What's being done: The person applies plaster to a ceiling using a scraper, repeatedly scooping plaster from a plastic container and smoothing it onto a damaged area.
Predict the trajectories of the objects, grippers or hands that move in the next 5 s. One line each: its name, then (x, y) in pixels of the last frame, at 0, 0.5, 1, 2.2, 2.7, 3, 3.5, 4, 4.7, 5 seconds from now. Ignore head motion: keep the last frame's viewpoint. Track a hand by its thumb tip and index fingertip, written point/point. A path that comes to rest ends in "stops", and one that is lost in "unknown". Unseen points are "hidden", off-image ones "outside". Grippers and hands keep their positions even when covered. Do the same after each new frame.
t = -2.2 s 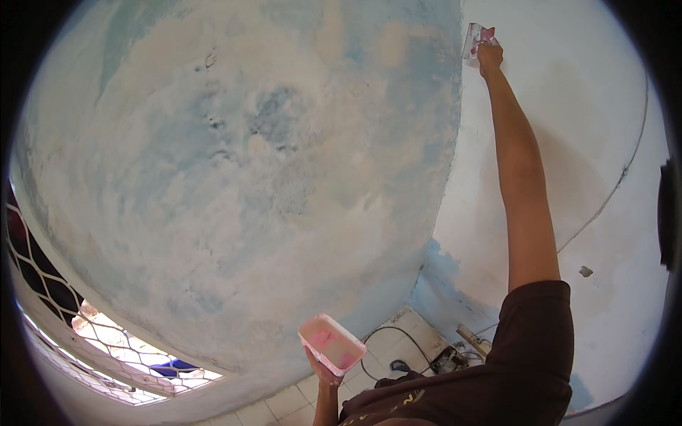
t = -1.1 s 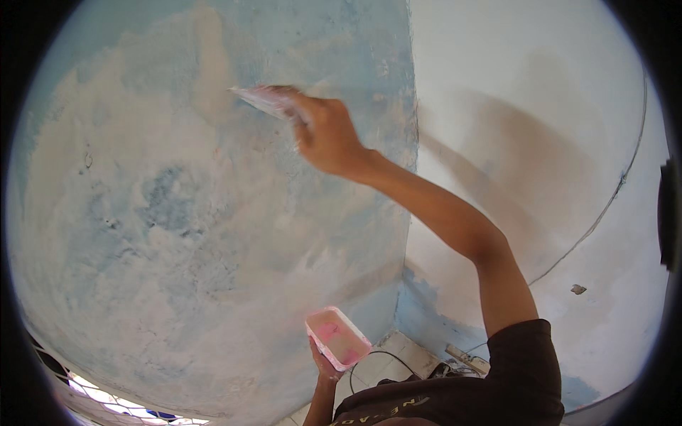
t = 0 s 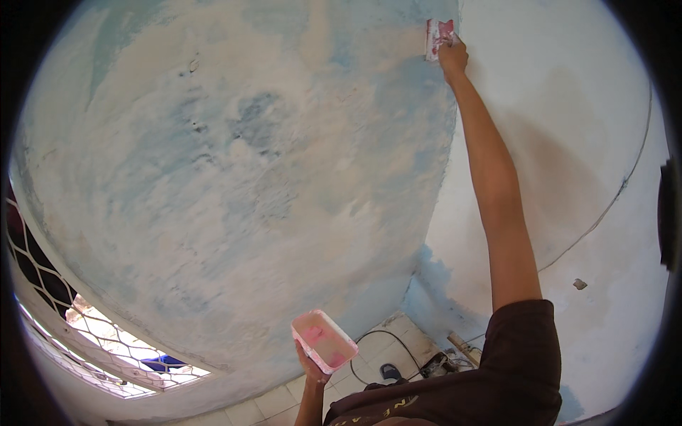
pink plastic plaster container: (325, 341) (339, 337) (335, 341) (337, 337) (335, 337) (332, 338) (327, 339) (327, 338) (330, 337) (330, 353)
red plaster scraper: (440, 39) (400, 68) (382, 126) (367, 94) (353, 114) (323, 68) (399, 36) (399, 84) (344, 284) (361, 335)
right hand: (449, 38)/(451, 32) (385, 84)/(379, 54) (375, 141)/(365, 115) (355, 109)/(344, 78) (354, 126)/(337, 100) (331, 86)/(327, 58) (396, 59)/(398, 34) (391, 101)/(385, 70) (359, 284)/(356, 285) (374, 329)/(373, 327)

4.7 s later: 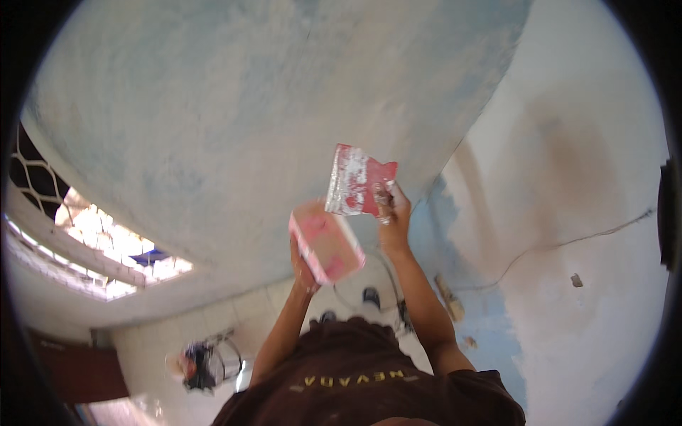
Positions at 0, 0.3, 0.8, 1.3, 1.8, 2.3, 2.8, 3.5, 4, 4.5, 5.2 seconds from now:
pink plastic plaster container: (326, 243) (323, 262) (331, 271) (345, 260) (368, 250) (393, 254) (386, 260) (375, 221) (393, 237) (404, 244) (404, 258)
red plaster scraper: (360, 182) (363, 247) (367, 260) (378, 251) (400, 238) (418, 215) (439, 197) (419, 204) (445, 217) (436, 227) (438, 206)
left hand: (291, 233)/(316, 218) (289, 252)/(316, 239) (299, 256)/(329, 249) (315, 238)/(343, 236) (343, 223)/(365, 227) (373, 227)/(387, 230) (362, 236)/(377, 239) (351, 202)/(373, 200) (364, 216)/(386, 212) (377, 215)/(400, 219) (381, 229)/(399, 232)
right hand: (377, 185)/(371, 187) (380, 241)/(378, 240) (404, 284)/(385, 252) (395, 269)/(388, 266) (411, 224)/(411, 220) (430, 202)/(430, 205) (452, 196)/(450, 198) (437, 217)/(428, 208) (453, 209)/(455, 196) (444, 213)/(446, 205) (449, 195)/(454, 190)

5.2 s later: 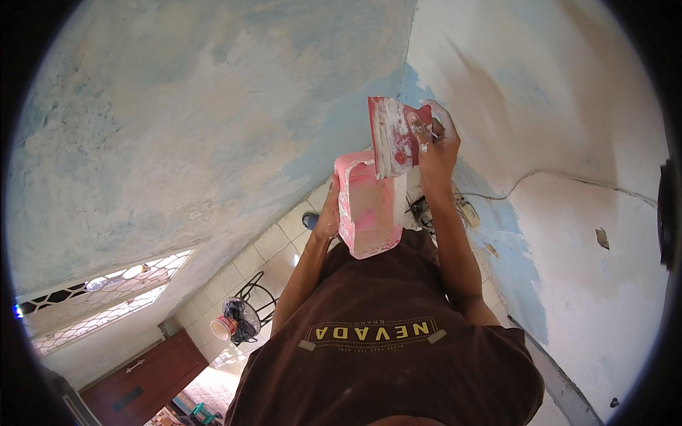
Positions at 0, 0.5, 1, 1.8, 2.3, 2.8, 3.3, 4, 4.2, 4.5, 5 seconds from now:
pink plastic plaster container: (370, 204) (360, 200) (333, 182) (342, 198) (352, 202) (364, 218) (350, 187) (358, 190) (356, 196) (336, 184) (329, 186)
red plaster scraper: (399, 135) (422, 107) (381, 181) (391, 175) (384, 173) (394, 144) (393, 142) (385, 150) (383, 152) (411, 168) (361, 179)
left hand: (331, 176)/(362, 168) (316, 176)/(357, 166) (293, 169)/(327, 153) (297, 176)/(336, 163) (312, 174)/(346, 165) (326, 187)/(361, 182) (304, 176)/(340, 161) (325, 177)/(348, 163) (320, 177)/(346, 165) (291, 178)/(327, 156) (292, 179)/(323, 154)
right hand: (412, 117)/(422, 106) (436, 122)/(453, 105) (406, 202)/(396, 190) (403, 161)/(404, 142) (396, 158)/(399, 146) (411, 131)/(414, 126) (412, 149)/(419, 142) (401, 160)/(406, 150) (407, 160)/(410, 152) (408, 183)/(411, 173) (364, 186)/(369, 165)

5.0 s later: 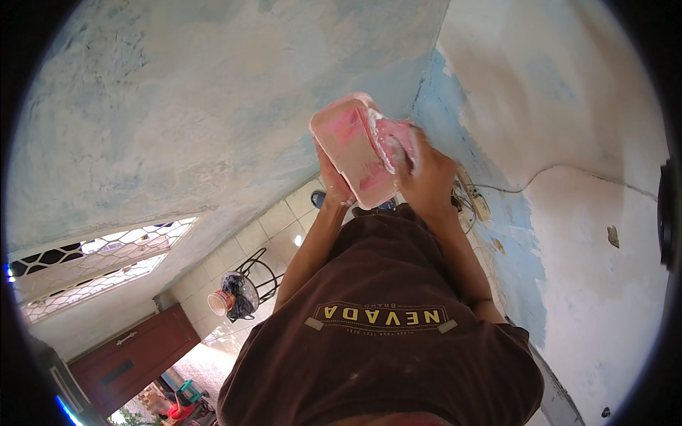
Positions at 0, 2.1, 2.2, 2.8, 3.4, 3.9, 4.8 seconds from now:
pink plastic plaster container: (355, 150) (326, 149) (319, 150) (271, 173) (269, 175) (277, 172) (306, 182)
red plaster scraper: (392, 142) (403, 2) outside hidden hidden hidden (352, 168)
left hand: (318, 139)/(352, 119) (291, 147)/(321, 130) (286, 150)/(314, 131) (242, 174)/(265, 154) (240, 177)/(260, 158) (246, 175)/(268, 153) (267, 167)/(301, 152)
right hand: (395, 149)/(401, 129) (425, 18)/outside outside unknown

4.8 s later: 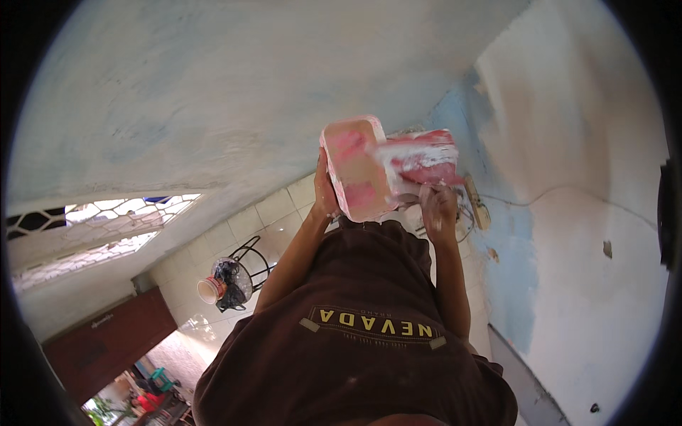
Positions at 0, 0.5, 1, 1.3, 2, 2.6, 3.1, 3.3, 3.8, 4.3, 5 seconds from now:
pink plastic plaster container: (358, 168) (384, 189) (392, 199) (391, 180) (401, 182) (397, 175) (393, 166) (391, 166) (387, 166) (391, 168) (375, 167)
red plaster scraper: (420, 161) (425, 190) (459, 152) (481, 158) (455, 157) (455, 158) (429, 158) (418, 161) (390, 173) (416, 157) (371, 180)
left hand: (319, 147)/(355, 138) (356, 154)/(388, 158) (370, 160)/(398, 165) (361, 149)/(394, 154) (375, 150)/(403, 156) (369, 145)/(399, 153) (365, 144)/(399, 144) (364, 143)/(399, 142) (357, 145)/(391, 144) (360, 143)/(393, 143) (352, 150)/(377, 142)
right hand: (431, 182)/(414, 172) (444, 193)/(439, 210) (477, 170)/(471, 164) (481, 182)/(482, 179) (453, 177)/(457, 172) (459, 179)/(462, 175) (433, 174)/(439, 170) (424, 171)/(427, 165) (402, 177)/(404, 169) (428, 166)/(432, 168) (383, 184)/(386, 173)

